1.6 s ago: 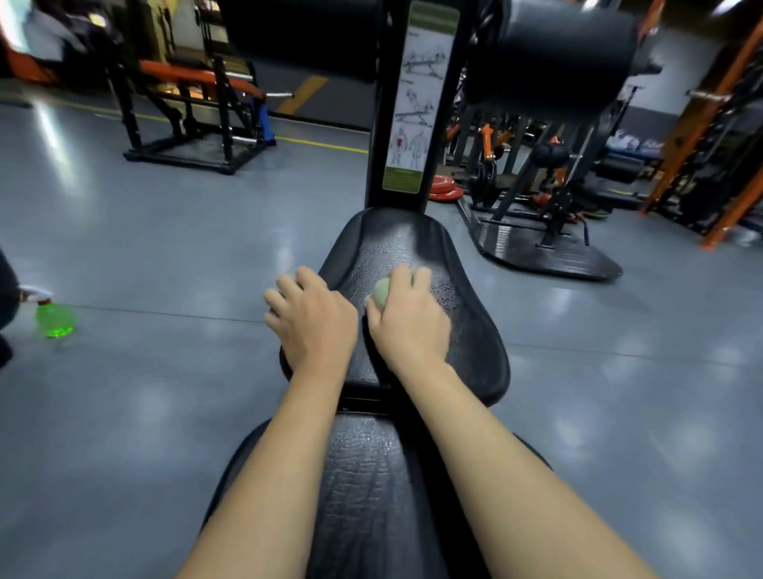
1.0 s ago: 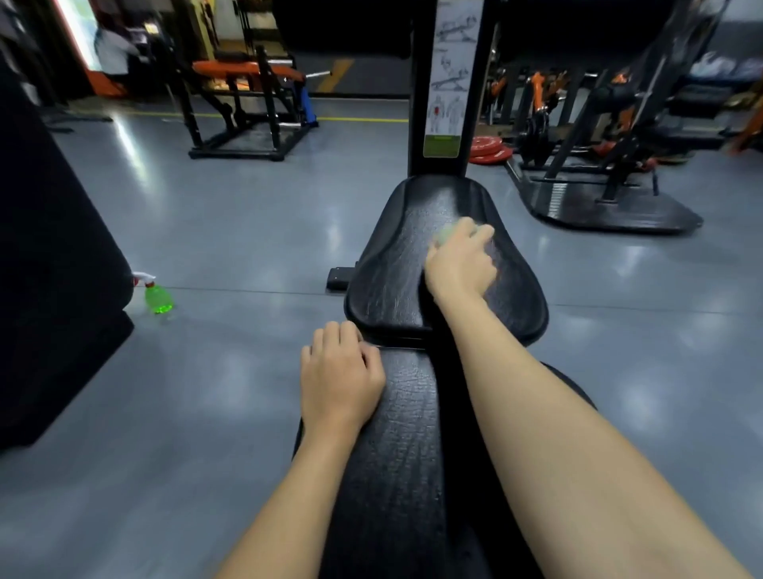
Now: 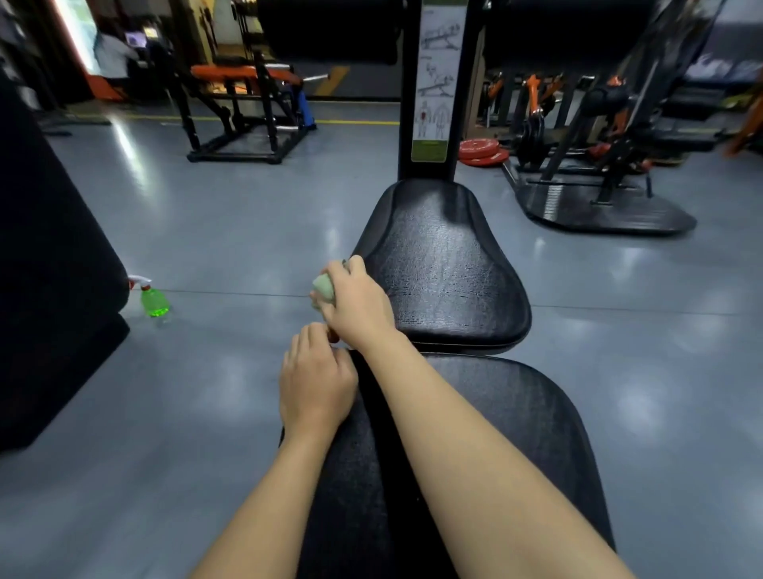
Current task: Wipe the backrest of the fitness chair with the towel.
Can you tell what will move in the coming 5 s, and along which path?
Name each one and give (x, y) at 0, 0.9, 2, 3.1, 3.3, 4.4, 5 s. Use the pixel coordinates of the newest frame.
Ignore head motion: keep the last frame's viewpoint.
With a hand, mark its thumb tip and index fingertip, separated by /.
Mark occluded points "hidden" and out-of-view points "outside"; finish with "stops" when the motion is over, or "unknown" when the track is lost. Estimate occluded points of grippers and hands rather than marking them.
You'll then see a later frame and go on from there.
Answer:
light green towel: (324, 288) (356, 302) (480, 320) (464, 344) (436, 353) (377, 335) (321, 326)
left hand: (333, 355)/(333, 349) (338, 355)/(334, 347) (344, 354)/(337, 369) (326, 370)/(324, 372) (324, 369)/(321, 371) stops
right hand: (314, 296)/(328, 281) (351, 304)/(369, 285) (464, 355)/(478, 315) (471, 371)/(479, 331) (450, 369)/(446, 331) (390, 341)/(362, 331) (332, 328)/(324, 329)

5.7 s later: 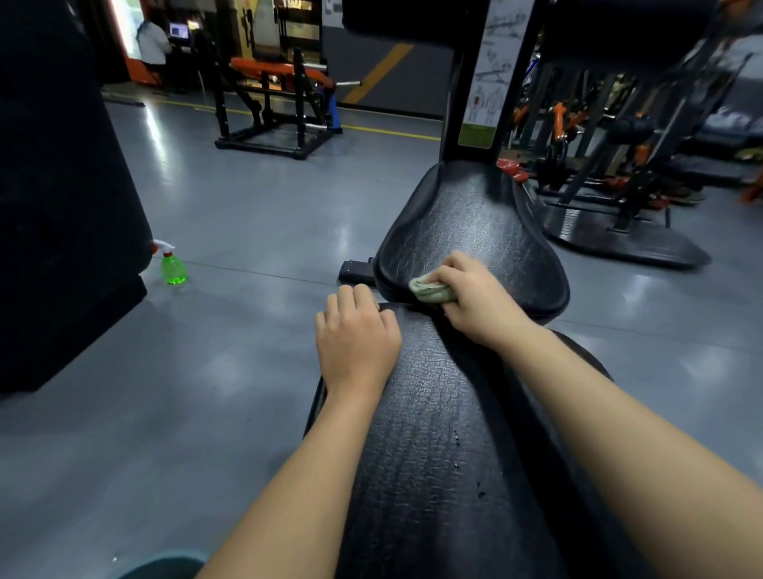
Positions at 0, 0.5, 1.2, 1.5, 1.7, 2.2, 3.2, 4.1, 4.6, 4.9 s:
light green towel: (430, 289) (428, 291) (436, 287) (353, 273) (391, 284) (499, 299) (533, 306) (526, 293) (598, 283) (545, 303)
left hand: (372, 318)/(367, 316) (370, 315)/(367, 318) (373, 314)/(367, 317) (361, 313)/(363, 311) (371, 312)/(370, 312) (386, 314)/(373, 316) (409, 321)/(387, 312) (405, 318)/(386, 310) stops
right hand: (447, 301)/(427, 288) (436, 302)/(417, 282) (441, 298)/(439, 276) (367, 276)/(363, 262) (409, 297)/(397, 279) (509, 318)/(503, 297) (550, 322)/(537, 303) (520, 299)/(537, 298) (588, 287)/(597, 300) (536, 308)/(555, 312)

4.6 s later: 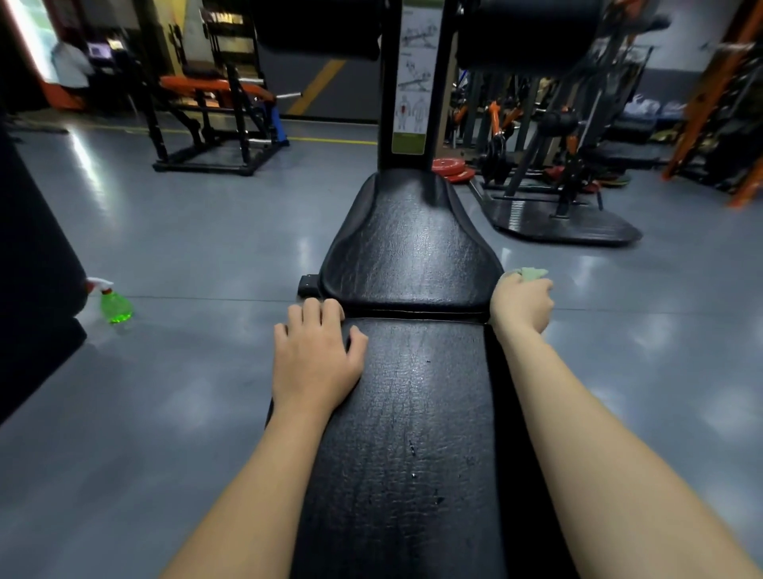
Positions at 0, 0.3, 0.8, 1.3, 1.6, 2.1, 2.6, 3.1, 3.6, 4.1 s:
light green towel: (532, 275) (484, 301) (468, 297) (487, 296) (433, 299) (393, 301) (325, 286) (344, 304) (328, 298) (329, 305)
left hand: (349, 330)/(333, 326) (348, 334)/(333, 328) (348, 332)/(332, 328) (348, 332)/(333, 327) (338, 338)/(331, 329) (318, 339)/(317, 336) (309, 334)/(312, 328) stops
right hand: (523, 280)/(534, 290) (477, 307)/(494, 308) (458, 304)/(480, 299) (479, 301)/(496, 309) (439, 312)/(446, 308) (390, 317)/(405, 310) (326, 300)/(334, 296) (336, 318)/(353, 310) (335, 308)/(336, 305) (349, 313)/(339, 314)

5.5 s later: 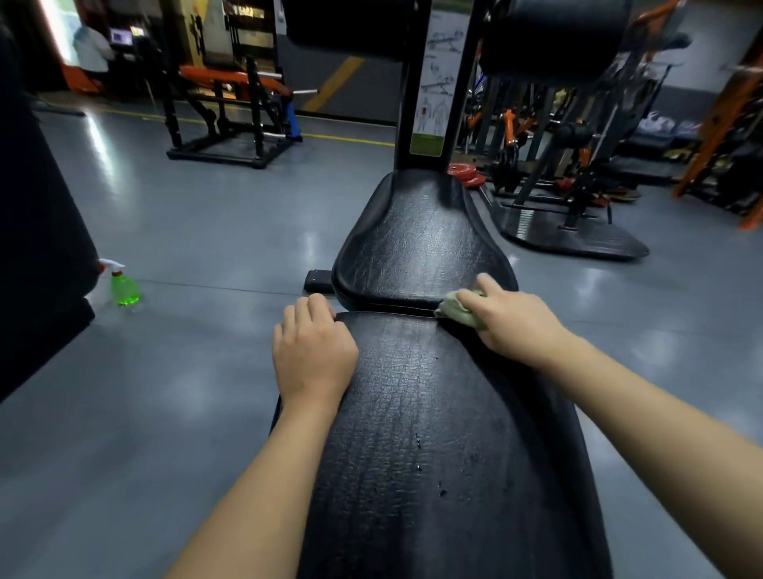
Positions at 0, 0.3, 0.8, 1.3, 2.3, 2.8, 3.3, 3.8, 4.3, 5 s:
light green towel: (458, 309) (448, 307) (429, 304) (528, 289) (522, 270) (473, 301) (354, 289) (441, 299) (322, 276) (451, 297)
right hand: (472, 317)/(464, 302) (458, 320)/(457, 304) (417, 315)/(437, 308) (525, 299)/(519, 297) (511, 284)/(522, 285) (469, 324)/(480, 317) (322, 296)/(324, 288) (436, 305)/(458, 306) (337, 297)/(336, 292) (441, 309)/(462, 314)

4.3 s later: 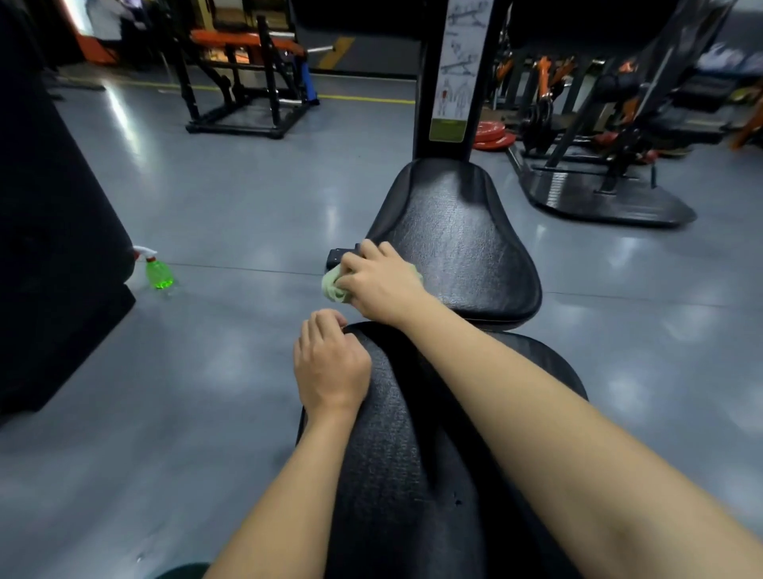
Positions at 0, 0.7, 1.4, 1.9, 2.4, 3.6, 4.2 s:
light green towel: (340, 283) (470, 305) (521, 300) (497, 280) (443, 168) (467, 156) (477, 167)
left hand: (341, 339)/(342, 327) (342, 342)/(341, 327) (362, 329)/(351, 329) (413, 235)/(391, 231) (394, 216)/(386, 225) (386, 206)/(385, 218) (382, 208)/(386, 222)
right hand: (355, 303)/(354, 299) (458, 319)/(481, 321) (510, 298)/(522, 312) (485, 316)/(499, 293) (427, 185)/(450, 174) (397, 157)/(412, 163) (421, 152)/(427, 156)

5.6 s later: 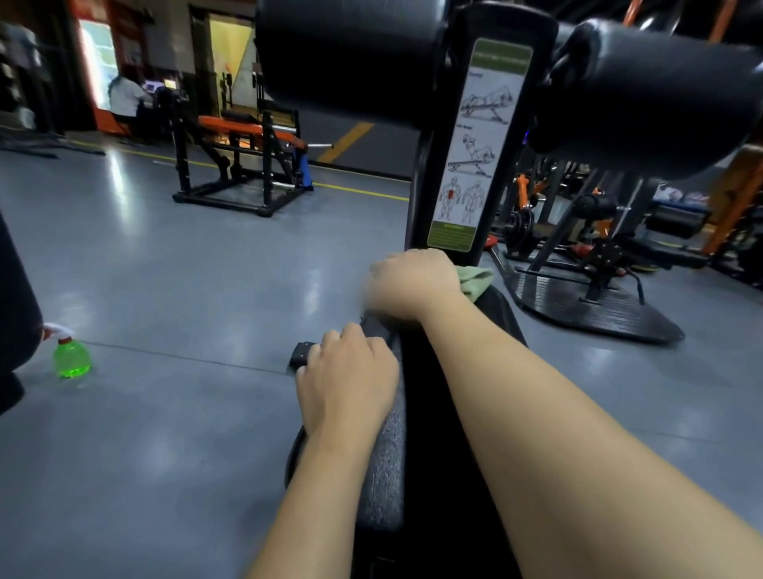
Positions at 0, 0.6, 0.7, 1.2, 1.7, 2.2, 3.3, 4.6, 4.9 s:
light green towel: (471, 281) (456, 277) (449, 274) (478, 287) (534, 315) (492, 301) (471, 288) (385, 296) (381, 301)
right hand: (369, 277)/(384, 281) (484, 266)/(491, 288) (474, 268)/(478, 281) (371, 282)/(371, 278) (466, 261)/(476, 282) (368, 284)/(373, 288) (463, 297)/(486, 280) (385, 272)/(390, 284) (389, 283)/(395, 276)

